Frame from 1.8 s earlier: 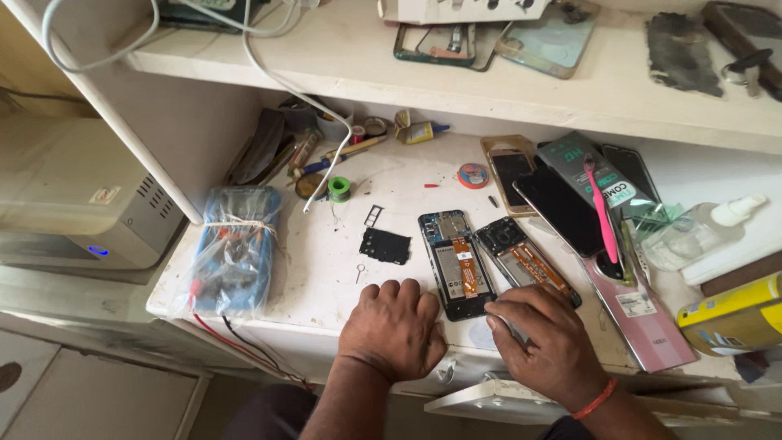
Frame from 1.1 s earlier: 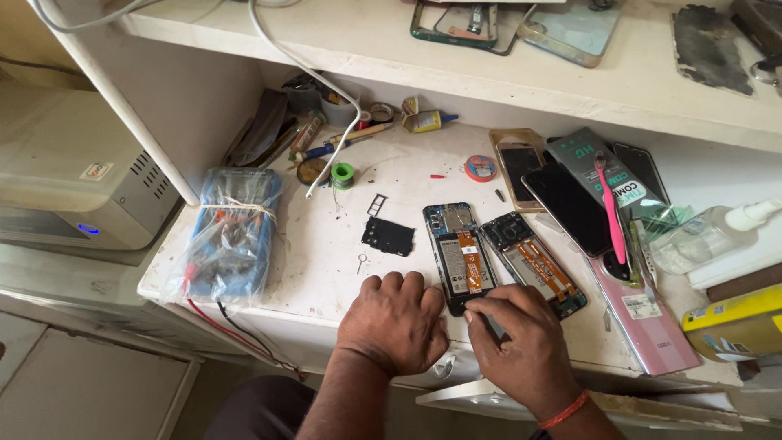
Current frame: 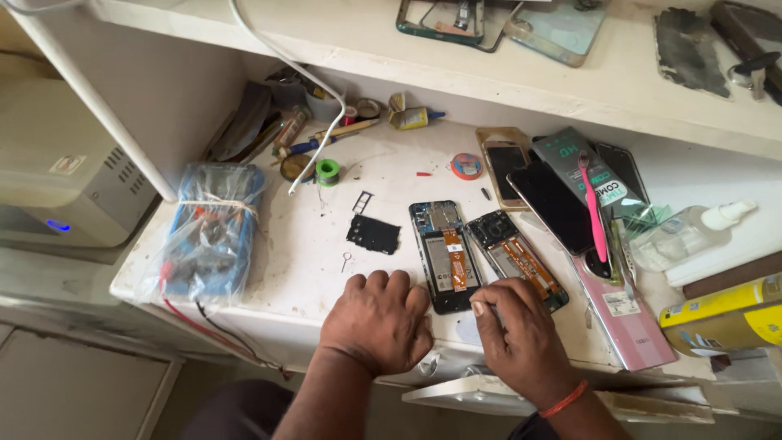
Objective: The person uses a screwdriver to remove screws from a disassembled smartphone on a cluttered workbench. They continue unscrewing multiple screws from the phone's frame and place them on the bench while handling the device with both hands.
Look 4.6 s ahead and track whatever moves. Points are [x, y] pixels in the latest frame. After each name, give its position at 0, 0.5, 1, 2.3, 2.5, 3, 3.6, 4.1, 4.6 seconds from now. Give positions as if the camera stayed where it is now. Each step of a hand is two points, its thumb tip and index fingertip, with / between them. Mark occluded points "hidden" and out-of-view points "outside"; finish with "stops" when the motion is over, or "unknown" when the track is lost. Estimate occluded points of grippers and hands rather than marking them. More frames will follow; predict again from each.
yellow-green precision screwdriver: [618, 248] [618, 248] [618, 248] [618, 248] [618, 248] [618, 248] [617, 246] [623, 255] [620, 296]
metal tweezers: [496, 318] [506, 319] [506, 316] [569, 290] [589, 271] [626, 262] [622, 248] stops
right hand: [477, 306]/[480, 300] [486, 306]/[484, 299] [478, 300]/[479, 292] [555, 275]/[549, 256] [598, 290]/[595, 260] [647, 315]/[650, 284] [606, 278]/[618, 289] [622, 284]/[645, 277] [637, 281]/[649, 267]

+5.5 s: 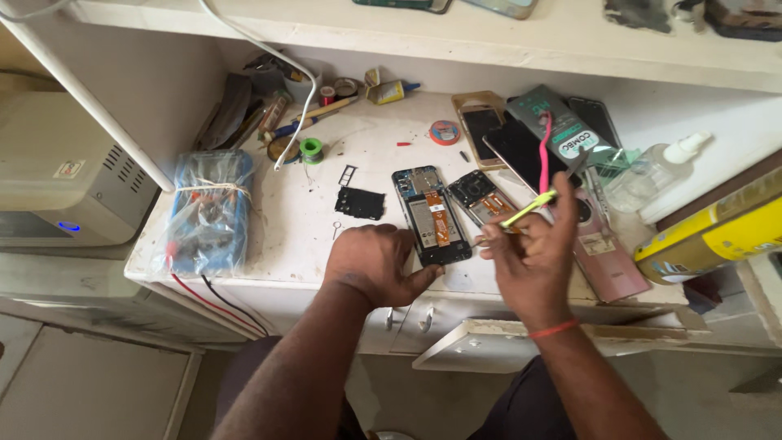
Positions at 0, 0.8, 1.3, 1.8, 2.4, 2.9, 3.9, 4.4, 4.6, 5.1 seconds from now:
yellow-green precision screwdriver: [525, 211] [496, 215] [478, 216] [474, 213] [466, 217] [474, 213] [475, 210] [486, 266] [480, 271] [467, 256]
right hand: [491, 229]/[559, 178] [467, 236]/[520, 182] [453, 239]/[491, 181] [460, 235]/[486, 180] [457, 232]/[454, 200] [458, 229]/[473, 204] [465, 226]/[468, 188] [481, 274]/[480, 264] [475, 280]/[474, 271] [467, 266]/[466, 250]

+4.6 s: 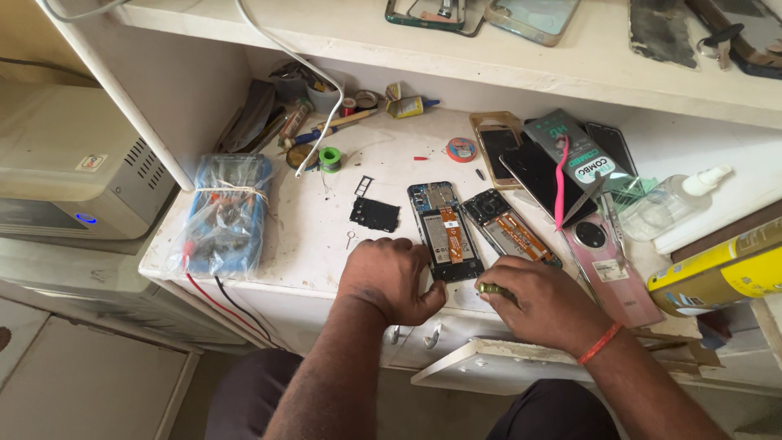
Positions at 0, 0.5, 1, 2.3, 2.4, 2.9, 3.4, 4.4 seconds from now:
yellow-green precision screwdriver: [491, 290] [479, 274] [471, 268] [499, 252] [497, 253] stops
right hand: [483, 298]/[483, 289] [476, 283]/[475, 267] [464, 278]/[464, 267] [499, 246]/[513, 212] [498, 246]/[510, 213] [494, 247]/[505, 215] [492, 251]/[501, 218] [490, 261]/[501, 208]

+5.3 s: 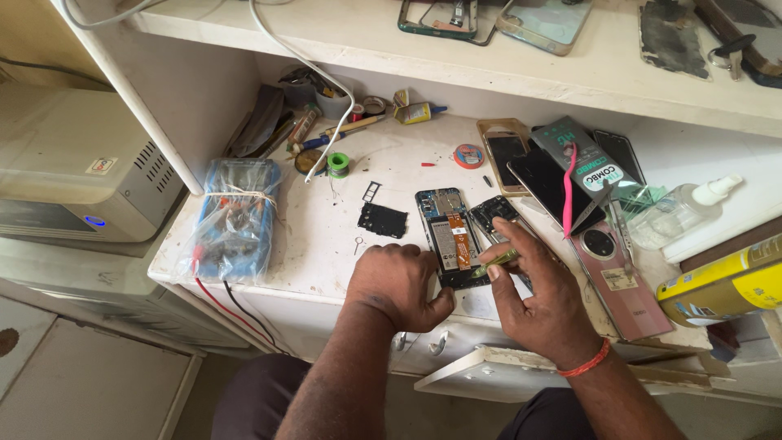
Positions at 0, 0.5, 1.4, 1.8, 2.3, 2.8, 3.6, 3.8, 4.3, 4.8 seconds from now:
yellow-green precision screwdriver: [496, 263] [498, 261] [490, 256] [494, 257] [480, 257] [486, 250] stops
right hand: [494, 271]/[500, 219] [496, 269]/[503, 218] [480, 264]/[495, 211] [474, 269]/[496, 217] [466, 272]/[475, 215] [473, 261]/[480, 213] stops

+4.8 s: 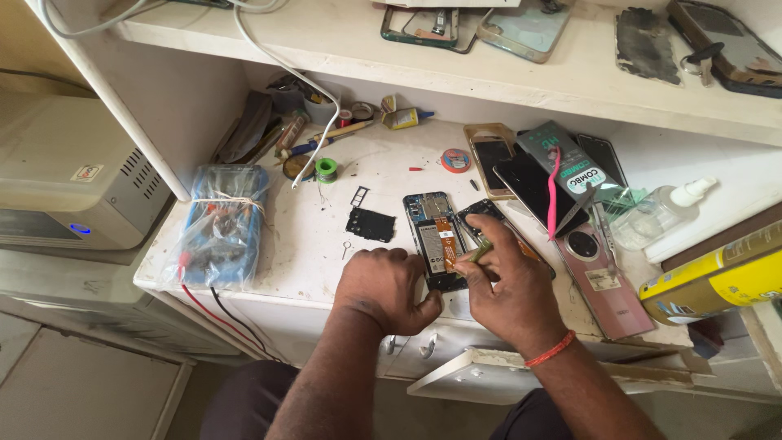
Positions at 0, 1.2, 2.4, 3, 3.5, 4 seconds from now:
yellow-green precision screwdriver: [475, 253] [461, 296] [491, 254] stops
right hand: [460, 266]/[473, 218] [457, 305]/[460, 296] [483, 262]/[489, 262] [475, 264]/[482, 262] [481, 261]/[491, 267] [477, 263]/[489, 267]

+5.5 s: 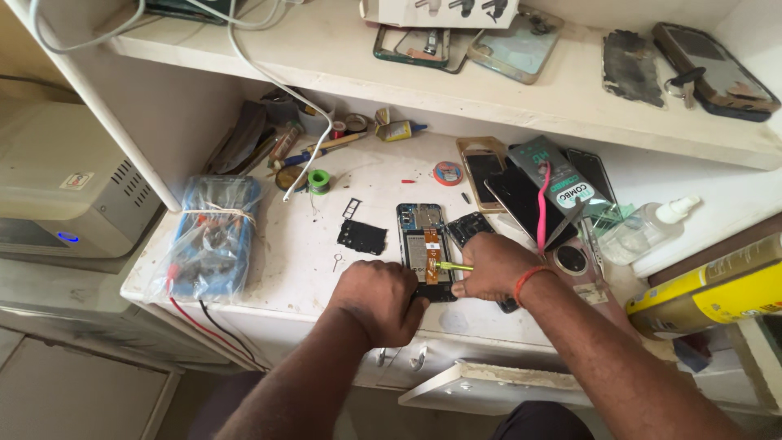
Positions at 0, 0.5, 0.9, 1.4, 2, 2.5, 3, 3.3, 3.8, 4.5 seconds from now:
yellow-green precision screwdriver: [453, 266] [465, 262] [472, 258] [457, 267] [469, 260] [470, 264] [496, 260] [532, 258] [522, 266] [512, 268]
right hand: [457, 296]/[482, 283] [460, 293]/[482, 281] [464, 286]/[489, 279] [452, 288]/[485, 282] [456, 286]/[483, 285] [460, 299]/[478, 287] [474, 276]/[484, 266] [531, 254]/[506, 260] [511, 260]/[566, 235] [499, 262]/[542, 234]

